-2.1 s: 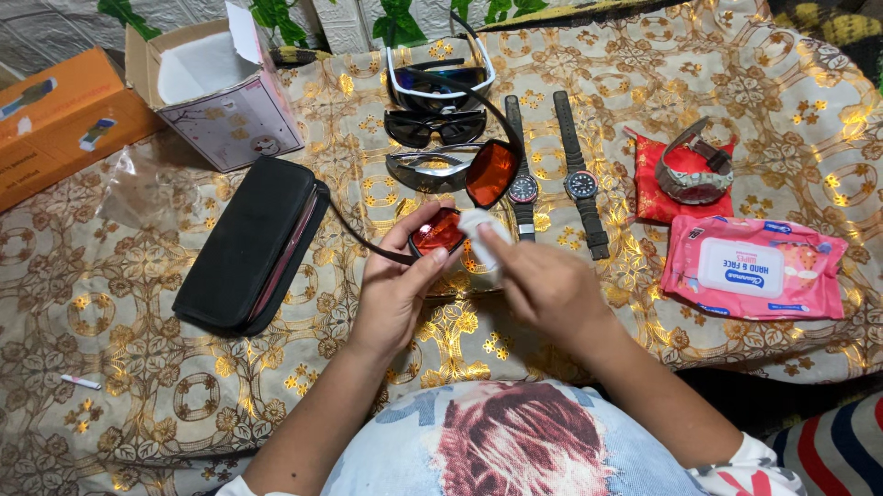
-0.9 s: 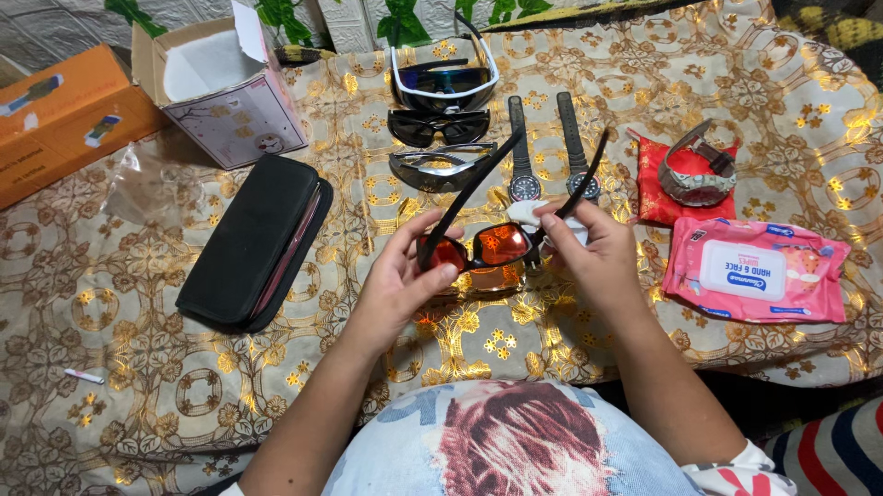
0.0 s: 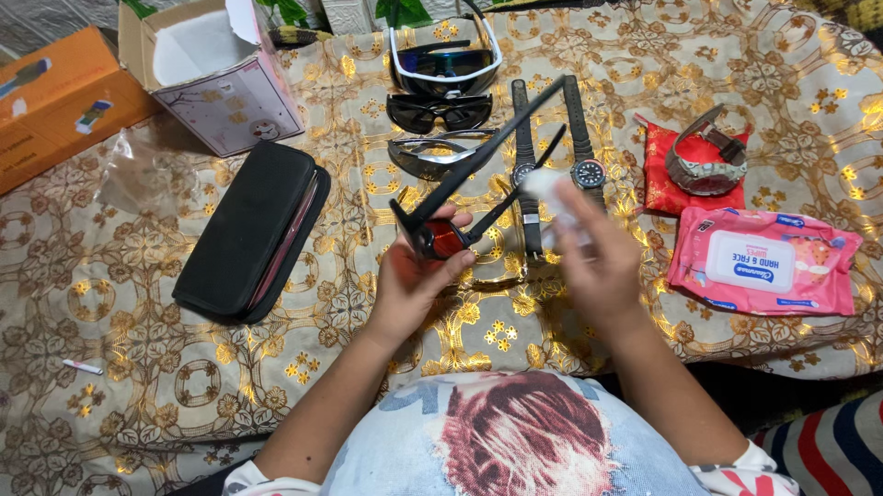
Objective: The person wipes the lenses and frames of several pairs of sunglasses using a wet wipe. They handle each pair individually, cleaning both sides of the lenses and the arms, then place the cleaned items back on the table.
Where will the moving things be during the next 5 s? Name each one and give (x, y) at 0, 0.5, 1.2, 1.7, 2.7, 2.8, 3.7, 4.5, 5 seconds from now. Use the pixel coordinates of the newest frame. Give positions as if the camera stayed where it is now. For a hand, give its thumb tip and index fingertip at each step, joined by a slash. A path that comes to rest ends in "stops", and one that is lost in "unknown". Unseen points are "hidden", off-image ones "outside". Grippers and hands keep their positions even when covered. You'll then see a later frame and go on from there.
black sunglasses with orange-red lenses: (433, 236) (442, 242) (448, 256) (434, 239) (448, 237) (450, 239) (471, 263) (473, 269) (477, 268)
white wet wipe: (552, 200) (530, 210) (481, 244) (583, 178) (630, 165) (632, 162) (506, 190) (578, 142) (487, 207)
left hand: (467, 258)/(449, 209) (467, 265)/(452, 220) (474, 276)/(459, 221) (462, 271)/(456, 240) (414, 244)/(467, 266) (410, 242)/(468, 271) (447, 251)/(500, 295) (457, 258)/(510, 298) (457, 261)/(505, 293)
right hand: (558, 224)/(560, 184) (528, 242)/(514, 205) (495, 289)/(479, 253) (593, 213)/(585, 174) (630, 189)/(643, 147) (633, 187)/(645, 148) (521, 228)/(500, 184) (585, 180)/(572, 131) (525, 252)/(480, 200)

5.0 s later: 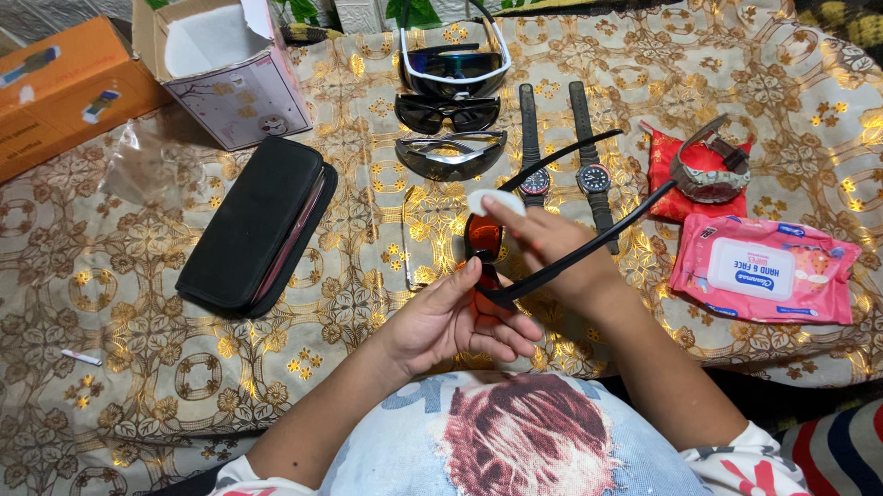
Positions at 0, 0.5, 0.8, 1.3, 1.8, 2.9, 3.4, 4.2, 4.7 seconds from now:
black sunglasses with orange-red lenses: (486, 265) (457, 248) (421, 233) (415, 225) (419, 237) (442, 259) (462, 284) (462, 279) (448, 285)
white wet wipe: (497, 204) (622, 134) (612, 172) (493, 260) (562, 192) (545, 221) (492, 240) (493, 234) (505, 238)
left hand: (466, 256)/(513, 290) (468, 258)/(498, 277) (464, 262)/(457, 244) (456, 246)/(456, 241) (453, 262)/(455, 256) (468, 272)/(447, 224) (471, 277)/(463, 239) (480, 280)/(459, 241) (491, 277)/(464, 244)
right hand: (534, 250)/(490, 197) (626, 165)/(635, 118) (628, 206)/(629, 160) (514, 289)/(487, 252) (579, 228)/(561, 186) (562, 256)/(558, 208) (508, 285)/(487, 232) (504, 267)/(489, 231) (518, 252)/(521, 228)

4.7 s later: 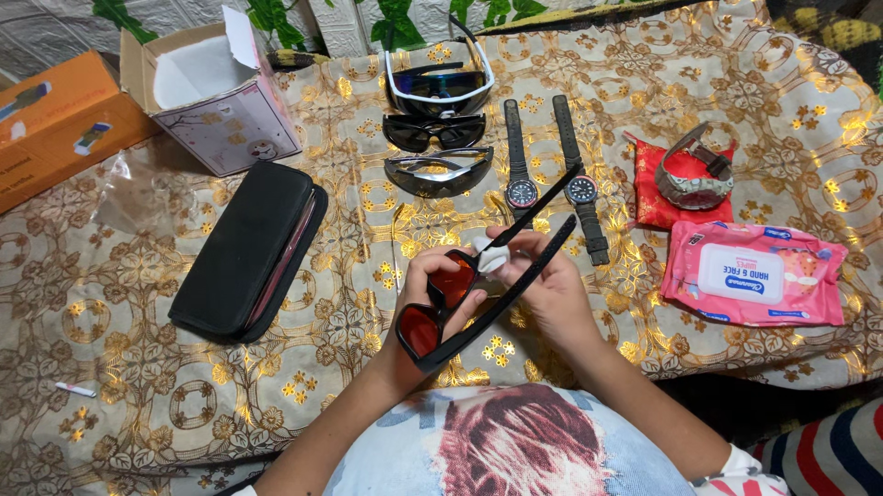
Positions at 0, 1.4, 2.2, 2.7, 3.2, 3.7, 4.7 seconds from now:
black sunglasses with orange-red lenses: (437, 306) (445, 302) (461, 315) (441, 289) (452, 276) (478, 300) (400, 263)
white wet wipe: (494, 256) (584, 213) (549, 248) (632, 208) (596, 226) (530, 255) (551, 248)
left hand: (480, 296)/(452, 265) (466, 294)/(444, 270) (478, 300)/(461, 275) (469, 305)/(449, 270) (475, 335)/(455, 320) (499, 363)/(477, 329) (445, 289)/(444, 278)
right hand: (507, 270)/(509, 247) (584, 215)/(588, 201) (539, 238)/(568, 193) (634, 203)/(675, 165) (581, 239)/(614, 191) (540, 247)/(533, 209) (553, 247)/(539, 227)

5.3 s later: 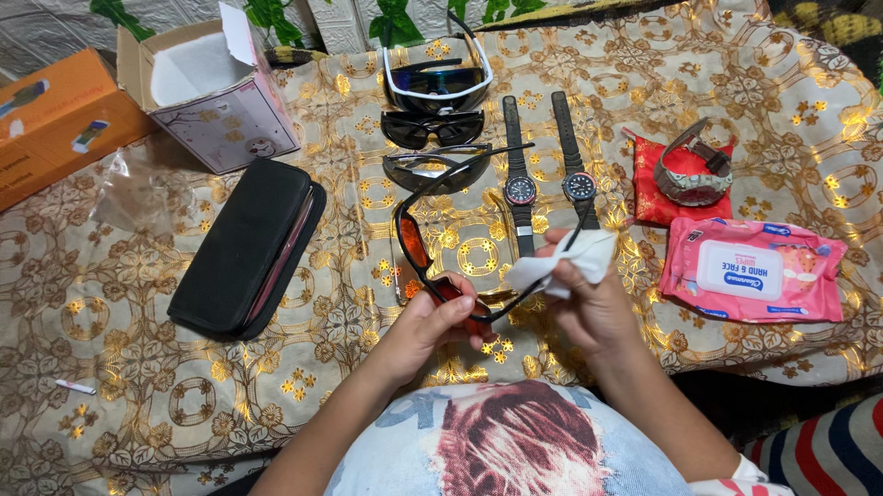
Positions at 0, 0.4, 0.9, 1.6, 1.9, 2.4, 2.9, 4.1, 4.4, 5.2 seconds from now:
black sunglasses with orange-red lenses: (428, 273) (431, 279) (429, 273) (433, 266) (437, 274) (437, 278) (428, 267) (449, 284) (479, 291) (482, 297)
white wet wipe: (564, 262) (608, 245) (595, 250) (532, 283) (557, 263) (604, 232) (519, 290) (580, 219) (534, 228) (555, 221)
left hand: (465, 298)/(470, 303) (468, 312)/(469, 312) (455, 298)/(461, 306) (459, 280)/(478, 289) (465, 289)/(475, 301) (464, 303)/(471, 312) (453, 279)/(471, 291) (471, 318)/(481, 322) (497, 331)/(506, 336) (506, 336)/(508, 339)
right hand: (562, 263)/(558, 235) (613, 240)/(604, 220) (597, 243)/(590, 224) (517, 290)/(514, 261) (555, 257)/(548, 235) (605, 227)/(598, 206) (501, 300)/(496, 272) (596, 214)/(577, 190) (530, 233)/(522, 189) (558, 213)/(552, 193)

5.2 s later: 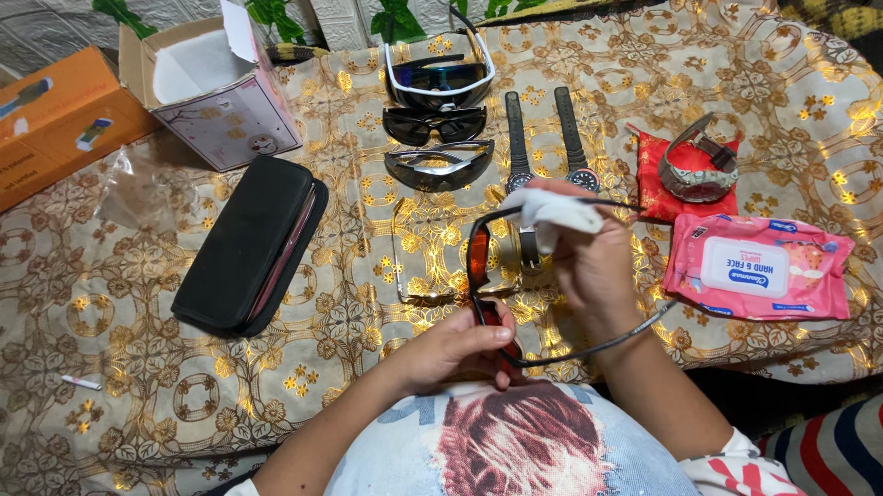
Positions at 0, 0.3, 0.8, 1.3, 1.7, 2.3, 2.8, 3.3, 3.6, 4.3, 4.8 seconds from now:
black sunglasses with orange-red lenses: (480, 293) (476, 289) (485, 306) (483, 301) (455, 283) (468, 277) (482, 307) (465, 247) (461, 240) (466, 243) (465, 249)
white wet wipe: (553, 216) (595, 196) (540, 229) (545, 222) (646, 179) (573, 226) (526, 264) (538, 217) (540, 198) (517, 244) (553, 211)
left hand: (504, 332)/(506, 335) (499, 328)/(503, 331) (511, 352)/(510, 356) (503, 343)/(506, 345) (481, 314)/(482, 324) (491, 325)/(479, 313) (502, 376)/(489, 325) (471, 279)/(464, 214) (460, 266)/(464, 209) (467, 271)/(469, 219) (473, 279)/(475, 213)
right hand: (555, 208)/(549, 188) (601, 194)/(604, 169) (537, 226)/(535, 210) (544, 218)/(543, 201) (657, 174)/(663, 161) (587, 227)/(576, 173) (547, 248)/(513, 217) (552, 214)/(532, 185) (553, 213)/(523, 166) (513, 236)/(518, 208) (552, 214)/(553, 191)

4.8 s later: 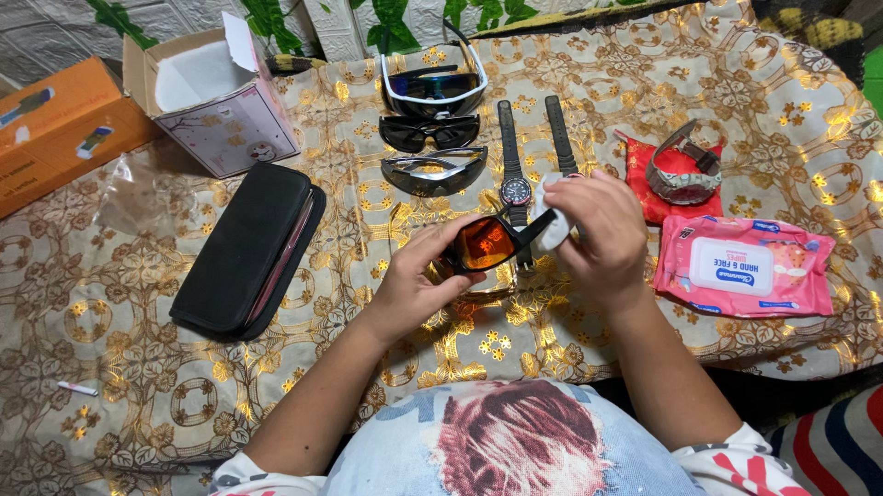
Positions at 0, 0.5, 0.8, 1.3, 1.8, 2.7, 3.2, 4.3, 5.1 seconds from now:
black sunglasses with orange-red lenses: (466, 251) (467, 252) (469, 260) (466, 260) (459, 262) (402, 232) (437, 252) (456, 283) (458, 279)
white wet wipe: (552, 214) (528, 237) (548, 216) (553, 216) (546, 210) (561, 238) (532, 245) (519, 231) (522, 231)
left hand: (473, 281)/(476, 216) (478, 280)/(477, 218) (473, 286)/(477, 228) (474, 287)/(476, 225) (465, 293)/(465, 237) (406, 222)/(401, 214) (447, 248)/(463, 232) (407, 259)/(402, 242) (415, 242)/(407, 225)
right hand: (551, 217)/(552, 195) (531, 248)/(521, 220) (551, 216)/(549, 194) (556, 218)/(556, 194) (567, 204)/(552, 179) (565, 245)/(554, 215) (541, 248)/(524, 217) (516, 234)/(509, 216) (523, 233)/(515, 209)

